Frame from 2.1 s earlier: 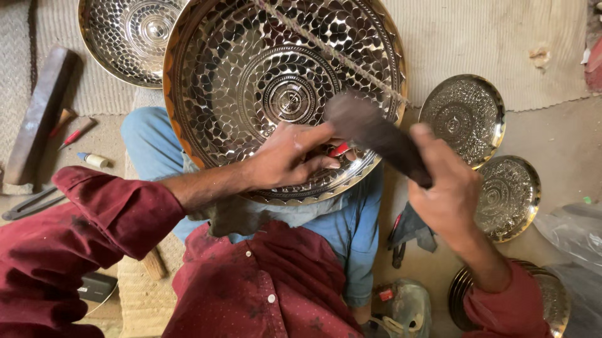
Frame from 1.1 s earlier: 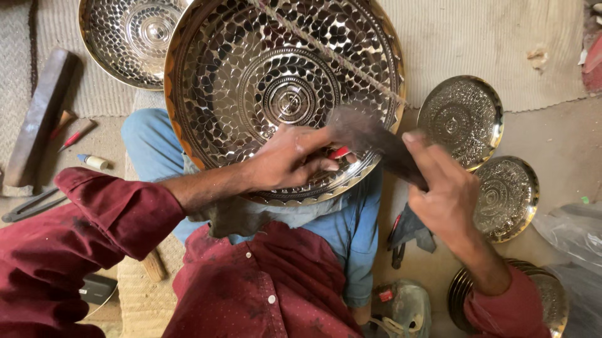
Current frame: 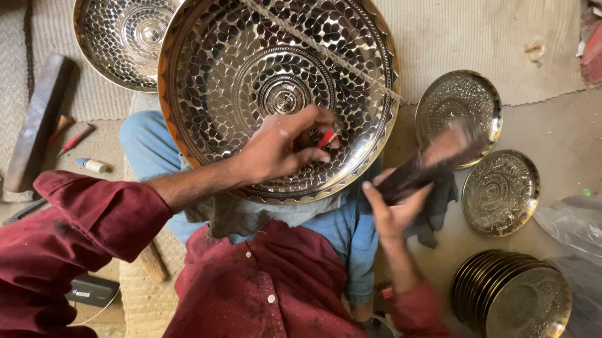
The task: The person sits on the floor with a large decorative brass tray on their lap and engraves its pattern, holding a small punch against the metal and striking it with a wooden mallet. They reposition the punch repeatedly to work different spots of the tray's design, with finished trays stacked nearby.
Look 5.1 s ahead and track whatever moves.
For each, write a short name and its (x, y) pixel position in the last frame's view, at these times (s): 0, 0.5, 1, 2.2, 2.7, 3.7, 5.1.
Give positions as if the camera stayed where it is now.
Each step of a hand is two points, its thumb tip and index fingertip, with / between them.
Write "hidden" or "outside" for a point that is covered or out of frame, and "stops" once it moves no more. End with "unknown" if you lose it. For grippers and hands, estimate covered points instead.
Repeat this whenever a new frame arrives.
dark wooden mallet: (430, 165) (523, 174) (372, 130) (420, 103) (358, 135) (414, 238) (399, 212)
small metal punch with red grip: (326, 139) (338, 152) (327, 143) (316, 140) (313, 141) (304, 194) (296, 192)
left hand: (329, 152)/(336, 121) (335, 165)/(347, 135) (326, 156)/(334, 130) (314, 153)/(320, 125) (307, 150)/(320, 128) (291, 205)/(323, 185) (282, 195)/(312, 185)
right hand: (367, 184)/(418, 159) (444, 181)/(542, 167) (399, 160)/(414, 121) (389, 168)/(405, 122) (389, 161)/(406, 112) (362, 254)/(416, 240) (352, 235)/(389, 206)

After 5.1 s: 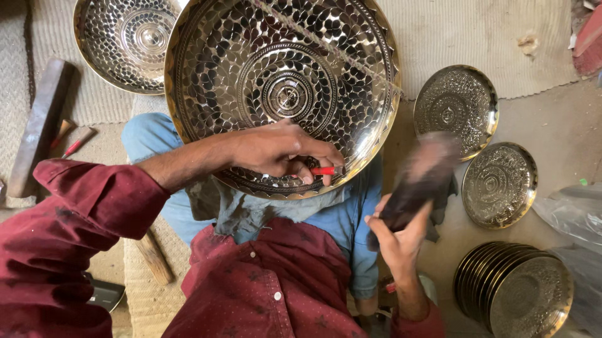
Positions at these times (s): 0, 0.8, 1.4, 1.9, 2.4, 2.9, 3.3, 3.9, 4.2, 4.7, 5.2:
dark wooden mallet: (419, 188) (397, 181) (369, 179) (472, 196) (426, 162) (378, 157) (377, 166) (390, 164) (375, 157) (398, 171) (483, 141)
small metal punch with red grip: (324, 171) (325, 171) (325, 172) (338, 166) (339, 162) (335, 160) (331, 161) (322, 161) (317, 160) (324, 137) (330, 141)
left hand: (310, 174)/(339, 163) (300, 166)/(337, 163) (303, 166)/(340, 163) (329, 176)/(355, 157) (334, 175)/(352, 148) (328, 170)/(349, 146) (318, 167)/(344, 147) (306, 166)/(337, 144) (310, 168)/(335, 146) (321, 152)/(331, 123) (324, 151)/(342, 126)
right hand: (374, 213)/(409, 183) (374, 209)/(400, 184) (369, 208)/(390, 181) (400, 205)/(458, 197) (389, 198)/(422, 168) (387, 190)/(410, 155) (379, 192)/(403, 161) (374, 191)/(394, 156) (371, 191)/(391, 162) (353, 182)/(391, 162) (408, 164)/(465, 136)

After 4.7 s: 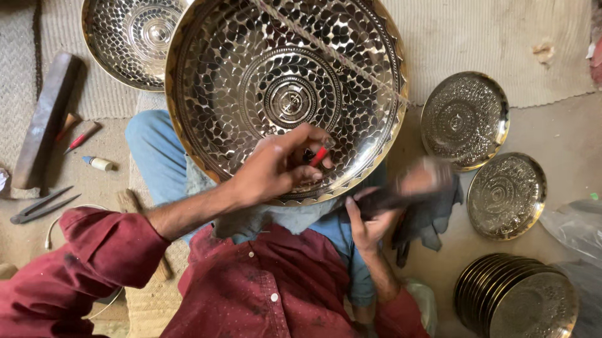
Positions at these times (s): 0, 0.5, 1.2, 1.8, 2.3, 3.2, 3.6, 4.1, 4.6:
dark wooden mallet: (403, 192) (501, 170) (466, 114) (356, 143) (383, 128) (409, 114) (372, 141) (387, 209) (429, 258)
small metal punch with red grip: (320, 156) (327, 159) (321, 152) (317, 151) (314, 150) (309, 151) (303, 144) (314, 162) (310, 190)
left hand: (317, 171)/(329, 140) (320, 170)/(341, 144) (314, 159)/(329, 136) (307, 159)/(325, 134) (302, 157)/(323, 134) (302, 160)/(321, 134) (295, 153)/(311, 136) (303, 174)/(327, 149) (300, 195)/(330, 186)
right hand: (352, 200)/(395, 181) (413, 189)/(480, 163) (400, 173)/(456, 126) (396, 169)/(387, 130) (382, 183)/(401, 126) (377, 177)/(408, 117) (367, 191)/(388, 139) (340, 225)/(369, 209) (366, 239)/(419, 243)

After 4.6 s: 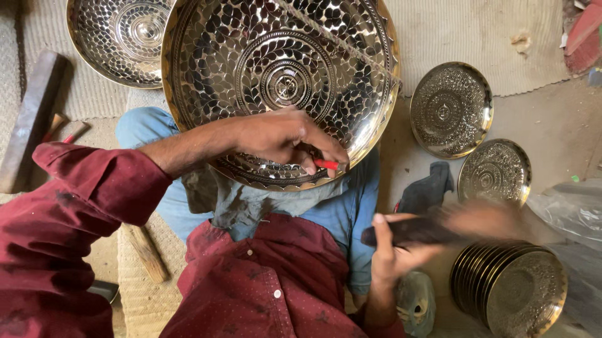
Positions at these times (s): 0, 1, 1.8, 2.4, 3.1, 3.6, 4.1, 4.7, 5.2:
dark wooden mallet: (447, 227) (405, 176) (374, 176) (438, 186) (453, 215) (420, 165) (412, 161) (433, 159) (385, 159)
small metal punch with red grip: (327, 164) (323, 164) (324, 164) (327, 156) (335, 161) (335, 151) stops
left hand: (318, 170)/(348, 159) (308, 163)/(340, 160) (298, 156)/(338, 159) (312, 159)/(347, 147) (322, 166)/(354, 156) (326, 156)/(352, 141) (327, 157)/(353, 136) (324, 154)/(354, 137) (323, 153)/(355, 137)
right hand: (382, 214)/(436, 214) (367, 200)/(400, 177) (376, 201)/(396, 180) (380, 192)/(404, 185) (377, 195)/(397, 193) (374, 192)/(420, 156) (385, 183)/(411, 154) (380, 186)/(419, 152) (387, 184)/(399, 159)

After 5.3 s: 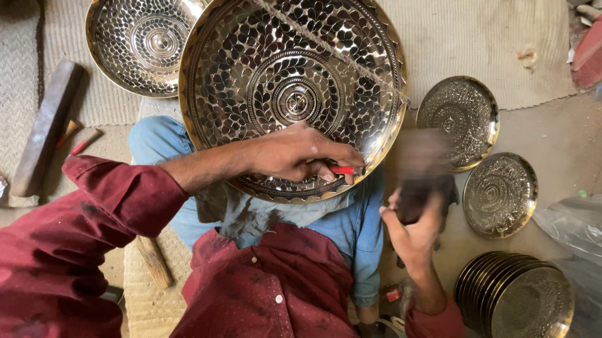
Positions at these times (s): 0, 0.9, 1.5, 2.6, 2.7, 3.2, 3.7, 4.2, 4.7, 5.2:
dark wooden mallet: (421, 177) (487, 270) (395, 191) (391, 186) (440, 191) (482, 211) (415, 190) (449, 144) (399, 120) (391, 116)
small metal punch with red grip: (343, 170) (350, 174) (345, 172) (347, 169) (347, 168) (352, 163) (305, 73) (322, 115) (327, 123) (328, 127)
left hand: (332, 172)/(362, 159) (340, 179)/(370, 174) (332, 172)/(360, 173) (333, 166)/(366, 169) (335, 168)/(368, 169) (331, 154)/(368, 157) (308, 86)/(311, 57) (323, 124)/(328, 98) (328, 135)/(336, 108) (325, 138)/(336, 111)
right hand: (385, 205)/(416, 177) (407, 241)/(473, 253) (382, 215)/(408, 192) (400, 211)/(415, 185) (393, 208)/(434, 184) (407, 205)/(468, 198) (359, 193)/(393, 176) (392, 177)/(422, 158) (392, 162)/(429, 122) (405, 154)/(410, 124)

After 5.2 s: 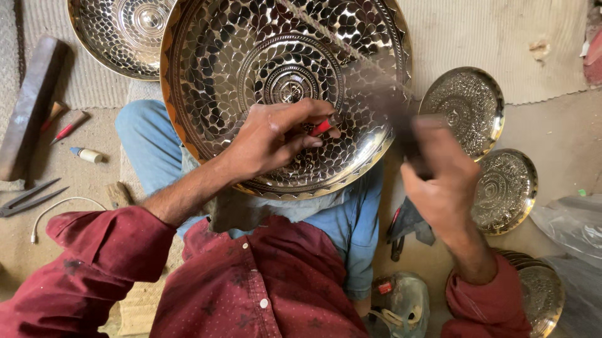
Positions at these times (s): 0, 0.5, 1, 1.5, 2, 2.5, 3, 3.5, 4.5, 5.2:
dark wooden mallet: (395, 117) (375, 120) (430, 94) (370, 117) (352, 111) (469, 86) (382, 113) (380, 113) (377, 112) (365, 103)
small metal punch with red grip: (322, 128) (322, 126) (320, 125) (317, 124) (312, 119) (309, 125) (308, 128) (307, 127) (306, 125) (295, 114)
left hand: (319, 140)/(332, 110) (320, 138)/(333, 112) (317, 139)/(331, 111) (313, 135)/(327, 111) (307, 131)/(317, 108) (306, 135)/(317, 111) (301, 136)/(317, 110) (303, 138)/(317, 111) (300, 135)/(314, 112) (293, 120)/(302, 99)
right hand: (408, 160)/(417, 129) (404, 147)/(415, 110) (395, 155)/(425, 105) (405, 149)/(395, 109) (400, 137)/(388, 99) (414, 142)/(478, 101) (391, 159)/(413, 110) (392, 155)/(398, 118) (393, 150)/(405, 100) (390, 137)/(400, 92)

